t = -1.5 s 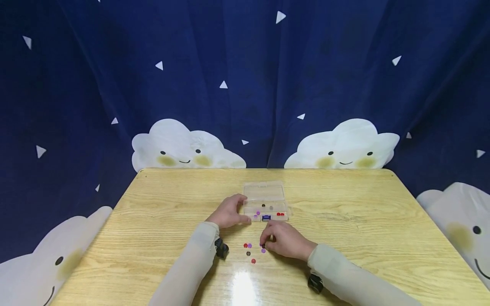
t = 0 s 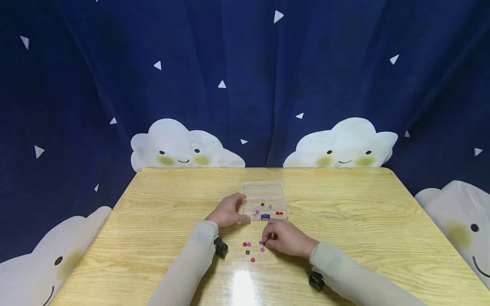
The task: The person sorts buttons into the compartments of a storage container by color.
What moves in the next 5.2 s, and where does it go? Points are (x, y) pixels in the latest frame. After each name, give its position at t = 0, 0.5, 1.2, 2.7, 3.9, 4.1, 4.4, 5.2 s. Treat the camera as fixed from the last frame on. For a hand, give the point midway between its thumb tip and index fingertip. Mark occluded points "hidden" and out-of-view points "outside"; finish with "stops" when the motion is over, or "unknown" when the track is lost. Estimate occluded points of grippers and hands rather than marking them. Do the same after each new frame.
dark brown button: (263, 244) (265, 238) (270, 224) (272, 200) (270, 202) (270, 202) hidden hidden
right hand: (266, 244) (268, 238) (273, 224) (276, 199) (273, 202) (274, 202) (274, 202) (266, 205)

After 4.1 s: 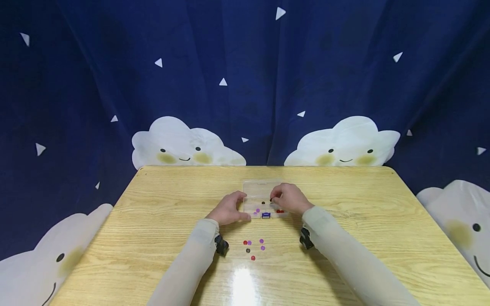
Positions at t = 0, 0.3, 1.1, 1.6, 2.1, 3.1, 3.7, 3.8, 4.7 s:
dark brown button: (271, 201) hidden hidden hidden (280, 204) stops
right hand: (275, 200) (275, 200) (267, 203) (262, 217) (262, 232) (262, 239) stops

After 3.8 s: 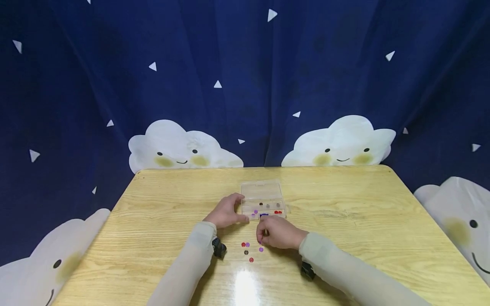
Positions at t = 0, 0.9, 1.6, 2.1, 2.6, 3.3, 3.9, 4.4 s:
purple button: (260, 243) (259, 241) (258, 236) (258, 219) (260, 211) stops
right hand: (264, 242) (261, 240) (259, 237) (259, 218) (263, 212) stops

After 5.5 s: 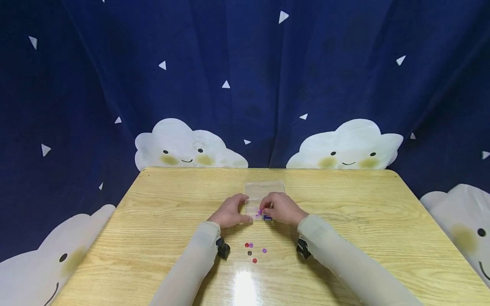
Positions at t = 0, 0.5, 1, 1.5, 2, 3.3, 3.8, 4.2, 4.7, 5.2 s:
dark brown button: (250, 253) (250, 253) (250, 253) (250, 253) (250, 253) (249, 253) (249, 254) (249, 254) (250, 251) (257, 240)
right hand: (265, 211) (265, 211) (266, 213) (262, 228) (254, 246) (250, 253) (252, 253) (252, 252) (252, 250) (259, 240)

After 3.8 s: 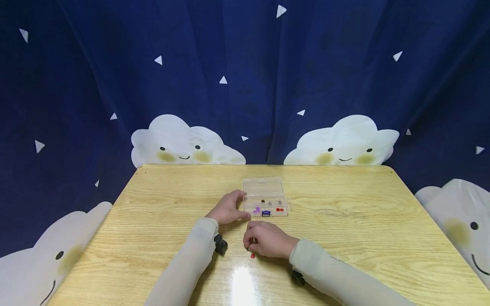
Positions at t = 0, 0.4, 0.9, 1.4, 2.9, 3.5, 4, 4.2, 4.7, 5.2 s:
dark brown button: (247, 249) (247, 250) (248, 246) (255, 235) (270, 198) (266, 199) (264, 199) (264, 199) (267, 204) (267, 204)
right hand: (250, 248) (250, 248) (251, 245) (257, 236) (274, 198) (269, 198) stops

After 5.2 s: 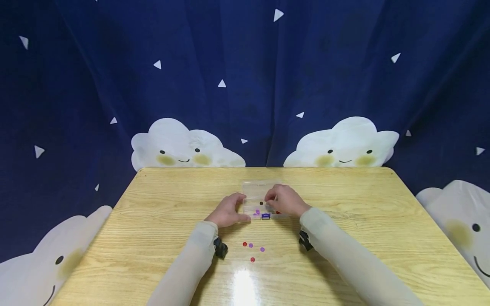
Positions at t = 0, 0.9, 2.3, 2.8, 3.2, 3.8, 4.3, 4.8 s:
purple button: (263, 249) (263, 249) (263, 249) (261, 249) (263, 249) (263, 247) (264, 242) (265, 227)
right hand: (269, 202) (266, 218) (263, 248) (264, 250) (265, 250) (266, 247) (267, 240) (267, 226)

